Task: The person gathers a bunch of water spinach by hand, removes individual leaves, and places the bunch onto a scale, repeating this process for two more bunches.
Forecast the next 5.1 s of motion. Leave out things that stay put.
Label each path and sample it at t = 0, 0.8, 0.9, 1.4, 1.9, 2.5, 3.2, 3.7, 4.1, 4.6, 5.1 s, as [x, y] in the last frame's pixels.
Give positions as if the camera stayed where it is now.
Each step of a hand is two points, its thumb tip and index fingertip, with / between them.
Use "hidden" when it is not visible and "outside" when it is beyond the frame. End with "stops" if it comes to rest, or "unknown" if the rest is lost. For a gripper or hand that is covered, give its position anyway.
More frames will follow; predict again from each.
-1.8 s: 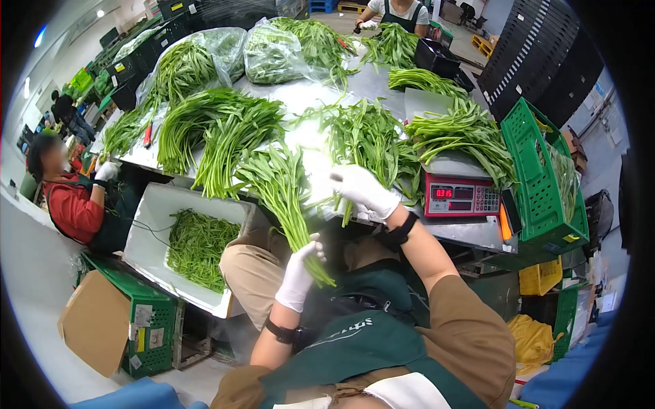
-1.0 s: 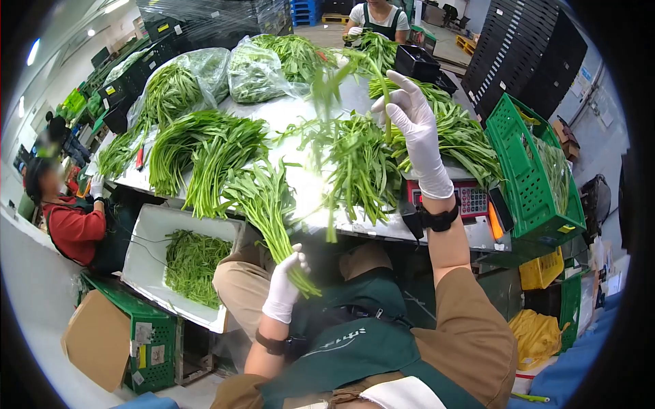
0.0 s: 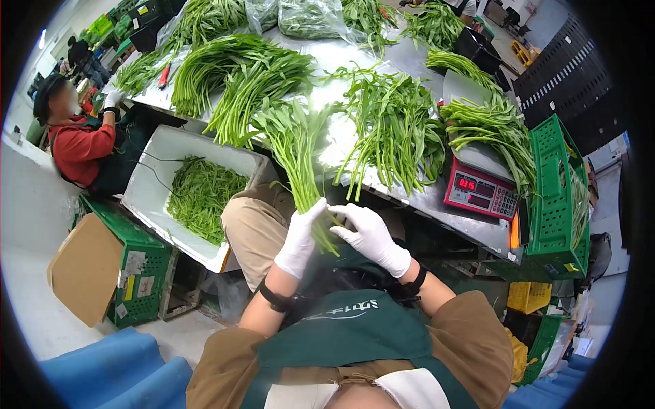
bunch of water spinach: [298, 166] [291, 161] [291, 160] [292, 160] [277, 153] [301, 156] [306, 149] [280, 87] [287, 113] [307, 154] [301, 151]
water spinach stalk: hidden hidden hidden hidden [399, 123] [385, 127] [351, 146] hidden hidden hidden hidden
narrow water spinach leaf: hidden [377, 236] [381, 256] [242, 207] stops
left hand: [322, 202]/[324, 201] [307, 198]/[310, 201] [312, 200]/[313, 200] [312, 199]/[317, 198] [300, 184]/[303, 179] [326, 185]/[327, 178] [338, 180]/[336, 177] [296, 99]/[297, 96] [317, 133]/[318, 126] [344, 176]/[344, 170] [331, 175]/[336, 172]
right hand: [337, 229]/[334, 211] [329, 227]/[325, 220] [340, 210]/[343, 199] [338, 168]/[345, 161] [412, 131]/[412, 114] [384, 169]/[386, 155] [352, 203]/[350, 183] [367, 157]/[369, 131] [363, 151]/[354, 138] [352, 185]/[353, 180] [367, 182]/[374, 176]

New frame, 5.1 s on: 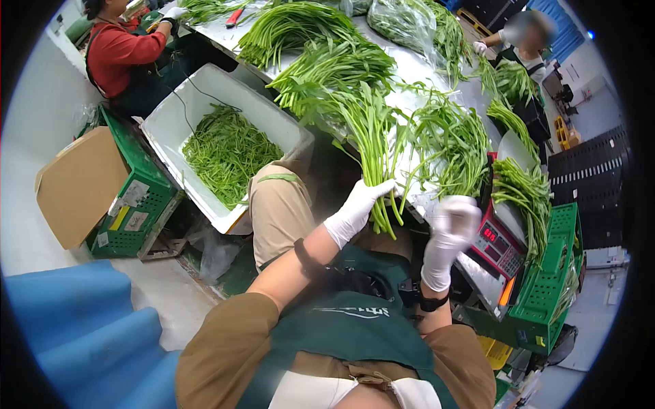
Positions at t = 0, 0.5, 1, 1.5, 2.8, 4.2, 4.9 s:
bunch of water spinach: [370, 148] [368, 144] [369, 146] [373, 156] [380, 146] [356, 131] [378, 162]
water spinach stalk: hidden hidden hidden hidden hidden [510, 147] [406, 134]
left hand: [392, 183]/[395, 181] [374, 199]/[383, 192] [373, 189]/[377, 190] [387, 203]/[388, 202] [379, 196]/[382, 190] [381, 178]/[381, 171] [400, 202]/[398, 192]
right hand: [437, 206]/[447, 204] [283, 179]/[283, 173] [268, 186]/[261, 166] [395, 203]/[398, 201] [346, 202]/[347, 189] [460, 197]/[490, 178] [410, 226]/[411, 213]

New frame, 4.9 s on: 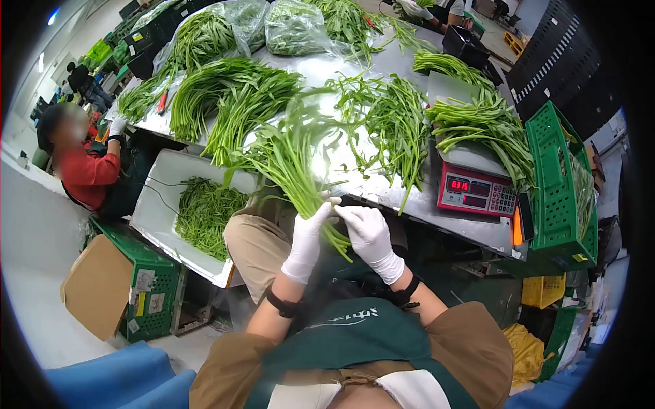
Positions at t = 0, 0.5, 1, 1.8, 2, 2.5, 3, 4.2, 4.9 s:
bunch of water spinach: [292, 179] [298, 180] [291, 180] [292, 179] [290, 182] [296, 174] [309, 166] [289, 177] [293, 177]
water spinach stalk: hidden hidden hidden hidden hidden hidden [399, 155] [302, 169] hidden
left hand: [327, 204]/[326, 194] [327, 216]/[326, 199] [321, 212]/[324, 206] [329, 217]/[328, 210] [323, 214]/[323, 208] [318, 215]/[318, 208] [332, 208]/[333, 203] [321, 207]/[323, 202] [330, 218]/[325, 209]
right hand: [349, 221]/[340, 209] [332, 217]/[326, 216] [339, 218]/[344, 217] [332, 209]/[334, 209] [404, 168]/[400, 169] [324, 202]/[325, 190] [399, 194]/[405, 188] [332, 217]/[334, 212] [332, 199]/[334, 191]

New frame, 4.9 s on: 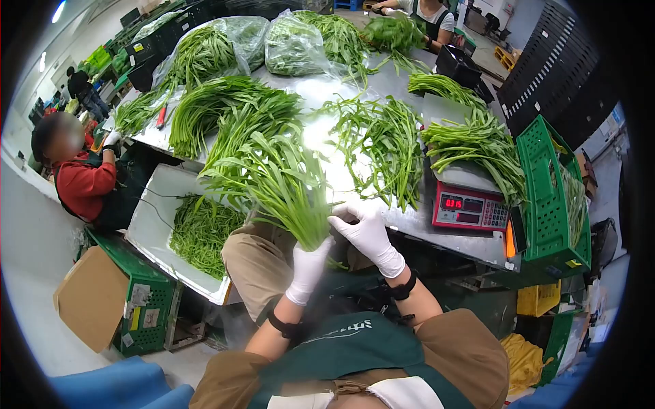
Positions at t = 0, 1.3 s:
bunch of water spinach: [294, 197] [262, 188]
left hand: [329, 237]/[325, 229] [294, 219]/[292, 205]
right hand: [333, 219]/[334, 212] [392, 213]/[397, 198]

